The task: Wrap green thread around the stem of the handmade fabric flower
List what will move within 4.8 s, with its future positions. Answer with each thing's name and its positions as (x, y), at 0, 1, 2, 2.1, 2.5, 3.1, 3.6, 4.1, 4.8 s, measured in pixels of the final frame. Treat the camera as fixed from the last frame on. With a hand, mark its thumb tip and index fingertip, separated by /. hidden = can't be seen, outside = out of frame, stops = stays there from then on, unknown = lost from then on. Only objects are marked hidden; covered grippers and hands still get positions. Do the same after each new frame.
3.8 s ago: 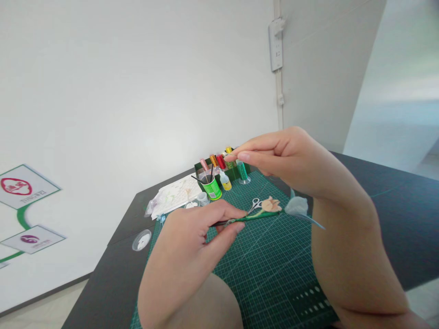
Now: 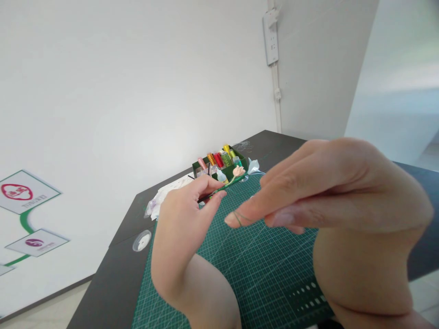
blue and peach fabric flower on green stem: (235, 180) (250, 197) (252, 196) (246, 186) (212, 149) (200, 143) (194, 143) (208, 154) (252, 201)
left hand: (219, 193)/(227, 194) (227, 205)/(234, 209) (225, 202)/(231, 206) (215, 198)/(224, 199) (199, 172)/(201, 160) (195, 161)/(195, 153) (190, 161)/(191, 153) (202, 168)/(206, 164) (233, 210)/(244, 207)
right hand: (254, 212)/(234, 211) (229, 165)/(222, 174) (233, 161)/(225, 170) (234, 165)/(228, 173) (238, 176)/(230, 185) (230, 133)/(224, 136) (196, 172)/(184, 171) (214, 166)/(208, 185) (230, 136)/(230, 158)

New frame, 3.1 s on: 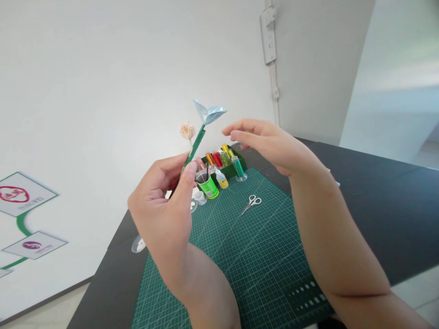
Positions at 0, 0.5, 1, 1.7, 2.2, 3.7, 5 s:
blue and peach fabric flower on green stem: (196, 144) (191, 144) (205, 155) (250, 203) (248, 203) (201, 148) (198, 153)
left hand: (192, 163)/(192, 155) (187, 163)/(188, 155) (200, 170)/(203, 165) (231, 211)/(242, 208) (223, 209)/(231, 210) (195, 165)/(199, 157) (194, 169)/(198, 163)
right hand: (228, 134)/(221, 137) (193, 175)/(181, 173) (211, 168)/(206, 187) (227, 137)/(227, 160) (219, 152)/(208, 160) (200, 160)/(195, 171) (180, 172)/(180, 156)

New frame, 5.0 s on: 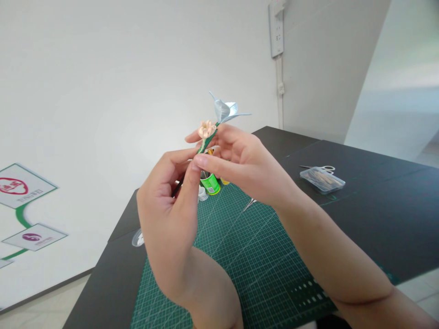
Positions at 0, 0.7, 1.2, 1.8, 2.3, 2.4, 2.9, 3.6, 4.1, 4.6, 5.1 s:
blue and peach fabric flower on green stem: (208, 142) (203, 134) (208, 142) (245, 178) (274, 206) (277, 207) (270, 196) (183, 133) (189, 140) (239, 166) (260, 185)
thin green thread: hidden hidden hidden (265, 153) (248, 142) (244, 143) hidden hidden hidden (248, 181) (252, 155)
left hand: (202, 159)/(206, 153) (198, 154)/(193, 149) (203, 156)/(203, 158) (232, 185)/(239, 191) (249, 208)/(255, 216) (250, 209)/(258, 216) (245, 202)/(247, 207) (178, 152)/(174, 143) (183, 157)/(182, 151) (224, 177)/(233, 176) (239, 193)/(249, 193)
right hand: (189, 161)/(187, 146) (199, 152)/(202, 159) (206, 159)/(212, 170) (252, 144)/(268, 165) (245, 119)/(236, 129) (239, 120)/(232, 130) (225, 135)/(224, 142) (225, 171)/(231, 180) (242, 194)/(250, 203) (252, 184)/(247, 194) (244, 143)/(245, 156)

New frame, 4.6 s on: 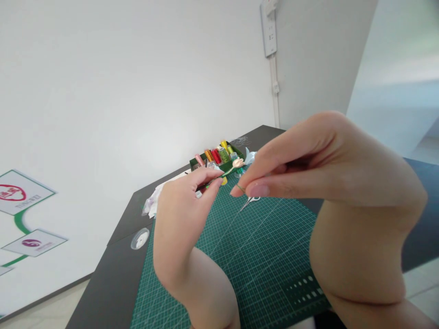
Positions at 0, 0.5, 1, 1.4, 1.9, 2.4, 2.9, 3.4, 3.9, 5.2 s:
blue and peach fabric flower on green stem: (233, 169) (253, 187) (263, 189) (227, 153) (194, 137) (201, 136) (214, 129) (220, 126) (222, 129) (224, 123)
thin green thread: (237, 186) (240, 161) hidden hidden hidden hidden hidden hidden hidden hidden
left hand: (218, 180)/(227, 179) (233, 196)/(242, 196) (240, 198)/(249, 199) (211, 171)/(205, 157) (190, 157)/(188, 148) (197, 155)/(196, 146) (208, 147)/(202, 136) (205, 152)/(208, 150) (212, 156)/(221, 159) (223, 153)/(230, 156)
right hand: (240, 190)/(237, 200) (232, 150)/(235, 162) (230, 144)/(230, 153) (227, 160)/(239, 170) (234, 144)/(236, 158) (223, 140)/(214, 140) (195, 140)/(198, 142) (201, 141)/(223, 151) (212, 143)/(227, 156) (207, 141)/(231, 152)

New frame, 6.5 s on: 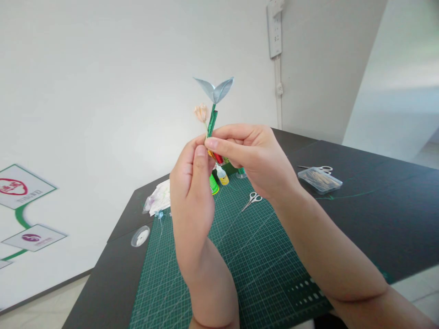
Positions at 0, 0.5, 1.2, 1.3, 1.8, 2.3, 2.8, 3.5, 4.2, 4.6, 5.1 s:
blue and peach fabric flower on green stem: (211, 124) (196, 132) (253, 186) (257, 191) (257, 177) (221, 139) (251, 168) (278, 200) (267, 197) (255, 175) (197, 141)
thin green thread: hidden hidden (242, 138) (239, 137) (233, 142) hidden hidden (224, 140) hidden hidden hidden
left hand: (206, 142)/(225, 152) (192, 147)/(201, 150) (237, 191)/(240, 202) (241, 196)/(244, 206) (237, 186)/(245, 190) (206, 160)/(208, 154) (241, 178)/(234, 184) (257, 205)/(259, 214) (245, 198)/(248, 206) (232, 186)/(232, 191) (193, 160)/(190, 153)
right hand: (199, 143)/(207, 150) (209, 152)/(215, 166) (241, 122)/(233, 130) (240, 119)/(231, 125) (230, 126)/(225, 130) (221, 158)/(221, 164) (224, 145)/(225, 150) (228, 120)/(217, 127) (220, 139)/(217, 143) (216, 154)/(216, 159) (231, 157)/(235, 168)

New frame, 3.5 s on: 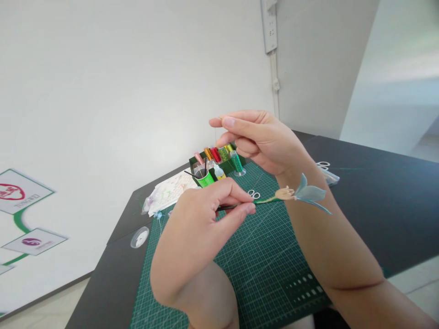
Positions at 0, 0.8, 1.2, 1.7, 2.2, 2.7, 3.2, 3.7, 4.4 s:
blue and peach fabric flower on green stem: (271, 199) (259, 197) (247, 175) (187, 142) (191, 138) (209, 136) (201, 133) (191, 136) (234, 170)
thin green thread: (216, 139) hidden hidden hidden hidden hidden hidden hidden (222, 151)
left hand: (250, 205)/(253, 214) (237, 198)/(240, 207) (224, 187)/(223, 192) (184, 161)/(181, 154) (191, 158)/(185, 151) (208, 152)/(206, 147) (201, 149)/(198, 144) (191, 149)/(190, 146) (223, 178)/(230, 179)
right hand: (218, 118)/(208, 126) (212, 138)/(210, 142) (210, 153)/(210, 158) (224, 156)/(229, 167) (231, 126)/(234, 121) (182, 174)/(197, 178) (175, 156)/(190, 154) (195, 151)/(197, 157) (218, 142)/(219, 156)

